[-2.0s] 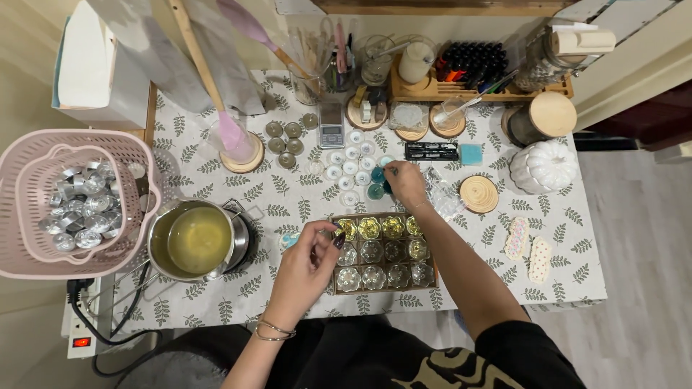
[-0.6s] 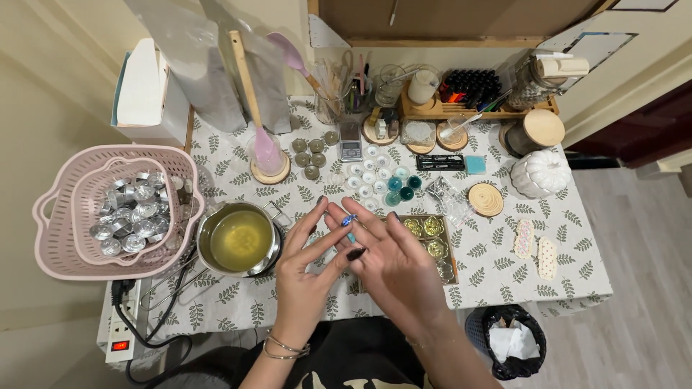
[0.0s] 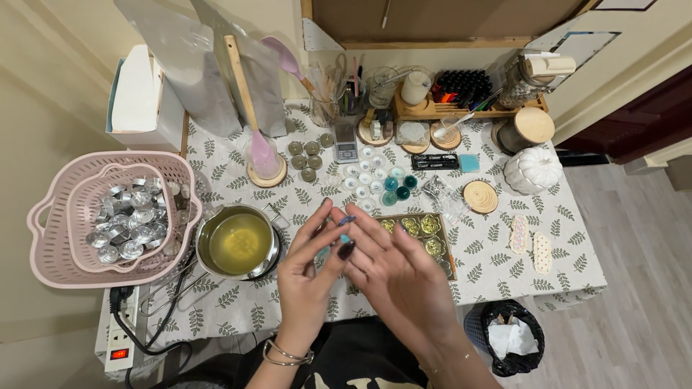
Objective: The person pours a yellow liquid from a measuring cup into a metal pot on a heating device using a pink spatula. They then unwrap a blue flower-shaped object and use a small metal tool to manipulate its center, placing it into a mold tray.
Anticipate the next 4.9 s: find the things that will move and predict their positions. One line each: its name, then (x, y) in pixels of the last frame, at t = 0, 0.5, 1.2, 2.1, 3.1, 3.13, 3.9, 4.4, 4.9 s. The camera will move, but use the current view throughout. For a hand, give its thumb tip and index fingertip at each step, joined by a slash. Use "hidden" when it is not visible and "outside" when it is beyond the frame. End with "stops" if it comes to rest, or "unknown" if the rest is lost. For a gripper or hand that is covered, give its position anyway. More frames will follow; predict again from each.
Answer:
small blue wax flower: (345, 239) (330, 240) (347, 238) (350, 234) (409, 213) (416, 212) (465, 216) (447, 200) (421, 196)
left hand: (345, 249)/(344, 225) (324, 248)/(339, 225) (325, 235)/(335, 213) (344, 230)/(341, 237) (362, 203)/(368, 207) (365, 198)/(371, 203) (381, 185)/(379, 183) (392, 179)/(399, 184) (420, 196)/(426, 193)
right hand: (398, 226)/(348, 209) (355, 249)/(338, 242) (362, 239)/(347, 238) (359, 244)/(351, 226) (412, 223)/(411, 212) (418, 223)/(417, 213) (466, 222)/(464, 217) (446, 207)/(449, 199) (429, 200)/(441, 187)

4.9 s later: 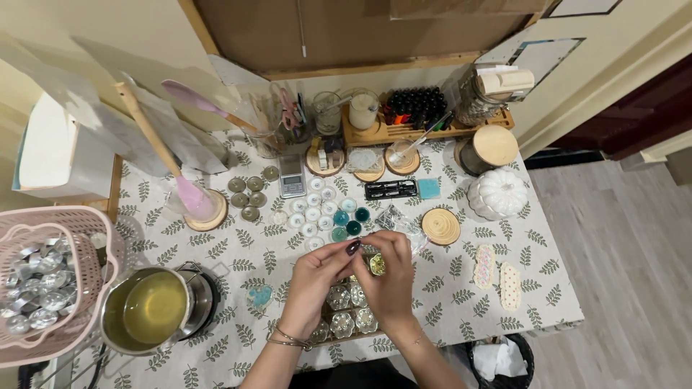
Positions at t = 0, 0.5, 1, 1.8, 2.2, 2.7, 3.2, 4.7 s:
small blue wax flower: (353, 245) (321, 244) (279, 235) (289, 247) (267, 277) (309, 307) (251, 323) (222, 351)
silver craft knife: (339, 103) (339, 103) (339, 101) (353, 168) (327, 252) (376, 302) (306, 338) outside
left hand: (347, 250)/(358, 243) (307, 248)/(319, 242) (267, 244)/(279, 235) (271, 258)/(286, 241) (246, 285)/(267, 270) (288, 314)/(302, 291) (226, 338)/(256, 303) (191, 363)/(237, 329)
right hand: (356, 254)/(366, 241) (322, 255)/(325, 238) (340, 104)/(337, 112) (371, 180)/(373, 177) (359, 256)/(343, 242) (387, 294)/(374, 279) (318, 321)/(313, 306) outside/(273, 383)

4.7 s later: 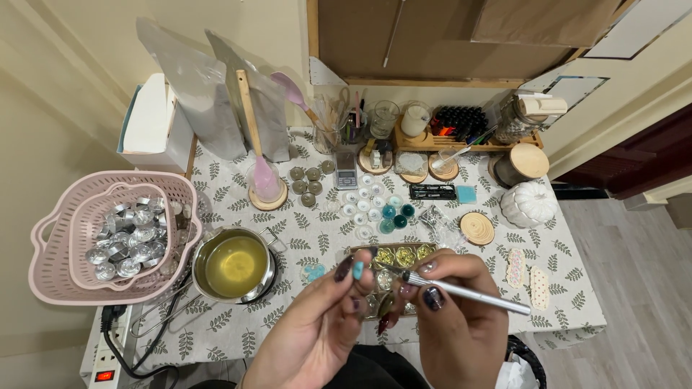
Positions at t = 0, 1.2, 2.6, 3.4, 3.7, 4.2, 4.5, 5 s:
small blue wax flower: (358, 270) (380, 270) (376, 269) (374, 270) (373, 271) (376, 271) (376, 269) (373, 266)
silver craft knife: (463, 293) (475, 310) (451, 340) (438, 355) (430, 352) (431, 349) (431, 346) (454, 340)
left hand: (337, 274)/(366, 256) (361, 277)/(376, 260) (360, 278)/(371, 263) (354, 276)/(368, 260) stops
right hand: (430, 288)/(428, 275) (441, 298)/(443, 291) (411, 316)/(410, 304) (400, 314)/(395, 303) (396, 314)/(394, 303) (398, 311)/(397, 300) (398, 310)/(396, 296) (422, 313)/(422, 299)

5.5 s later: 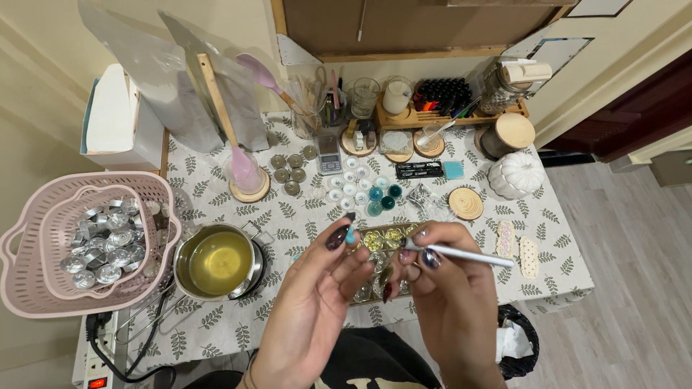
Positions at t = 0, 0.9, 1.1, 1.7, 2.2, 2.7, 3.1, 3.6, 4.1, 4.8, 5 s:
small blue wax flower: (350, 234) (340, 206) (338, 208) (360, 210) (362, 214) (362, 217) (364, 218) (368, 219) (357, 233) (352, 241) (353, 244)
silver craft knife: (454, 253) (413, 192) (407, 188) (407, 190) (405, 191) (409, 192) (418, 187) (478, 227) (443, 244) (439, 234) (435, 235)
left hand: (330, 245)/(348, 226) (327, 213)/(336, 201) (326, 216)/(335, 207) (345, 217)/(355, 205) (348, 221)/(358, 210) (347, 224)/(357, 213) (347, 226)/(358, 212) (355, 230)/(368, 205) (341, 244)/(365, 222) (333, 249)/(361, 231) (333, 247)/(362, 232)
right hand: (427, 253)/(419, 242) (399, 190)/(395, 190) (395, 190)/(392, 187) (393, 192)/(391, 188) (392, 193)/(391, 188) (396, 194)/(394, 189) (406, 184)/(403, 179) (453, 219)/(446, 204) (421, 247)/(418, 230) (422, 233)/(414, 228) (411, 236)/(408, 227)

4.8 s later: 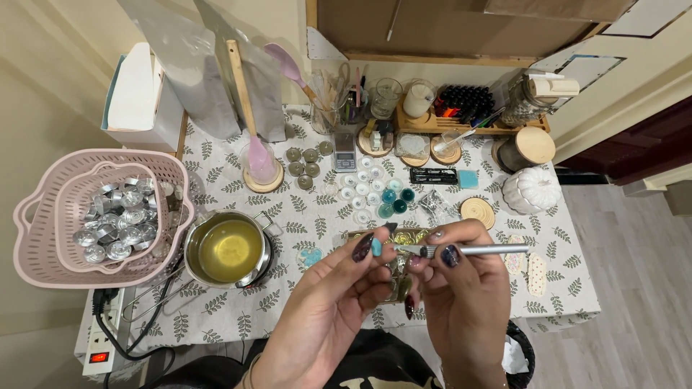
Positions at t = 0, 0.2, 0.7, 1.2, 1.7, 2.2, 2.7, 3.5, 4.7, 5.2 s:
small blue wax flower: (376, 247) (377, 250) (386, 257) (390, 263) (389, 261) (390, 260) (392, 261) (392, 261) (383, 247) (390, 255)
left hand: (358, 253)/(385, 238) (358, 251)/(386, 239) (371, 256)/(398, 259) (374, 256)/(404, 263) (375, 252)/(404, 266) (375, 249)/(404, 264) (377, 254)/(406, 264) (377, 251)/(403, 268) (363, 249)/(386, 245) (371, 255)/(395, 250)
right hand: (449, 246)/(440, 240) (438, 249)/(434, 239) (440, 246)/(434, 240) (448, 247)/(438, 247) (443, 246)/(435, 247) (440, 243)/(434, 242) (440, 244)/(435, 247) (441, 244)/(431, 248) (440, 262)/(434, 245) (443, 255)/(431, 242)

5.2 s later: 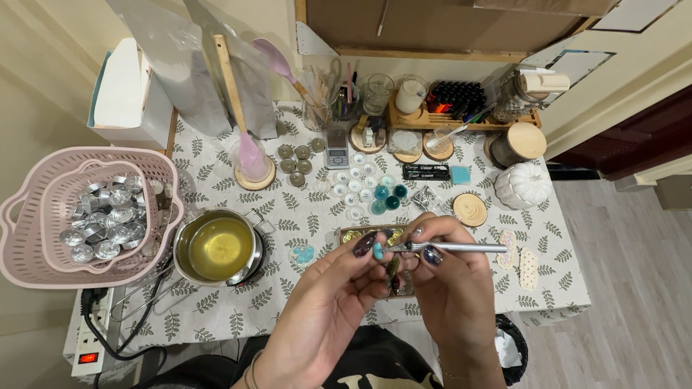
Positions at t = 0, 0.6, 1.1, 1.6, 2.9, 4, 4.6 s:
small blue wax flower: (378, 251) (383, 253) (381, 249) (377, 248) (384, 257) hidden (345, 229)
silver craft knife: (448, 246) (450, 248) (450, 249) (449, 254) (463, 247) (446, 231) (427, 230)
left hand: (359, 251)/(384, 246) (362, 252)/(388, 249) (362, 253)/(387, 242) (371, 264)/(384, 245) (382, 279)/(382, 247) (345, 237)/(359, 222) (320, 220)/(350, 227)
right hand: (431, 250)/(419, 237) (434, 250)/(422, 237) (433, 248)/(423, 235) (429, 255)/(421, 244) (466, 249)/(451, 238) (430, 232)/(420, 219) (408, 233)/(398, 222)

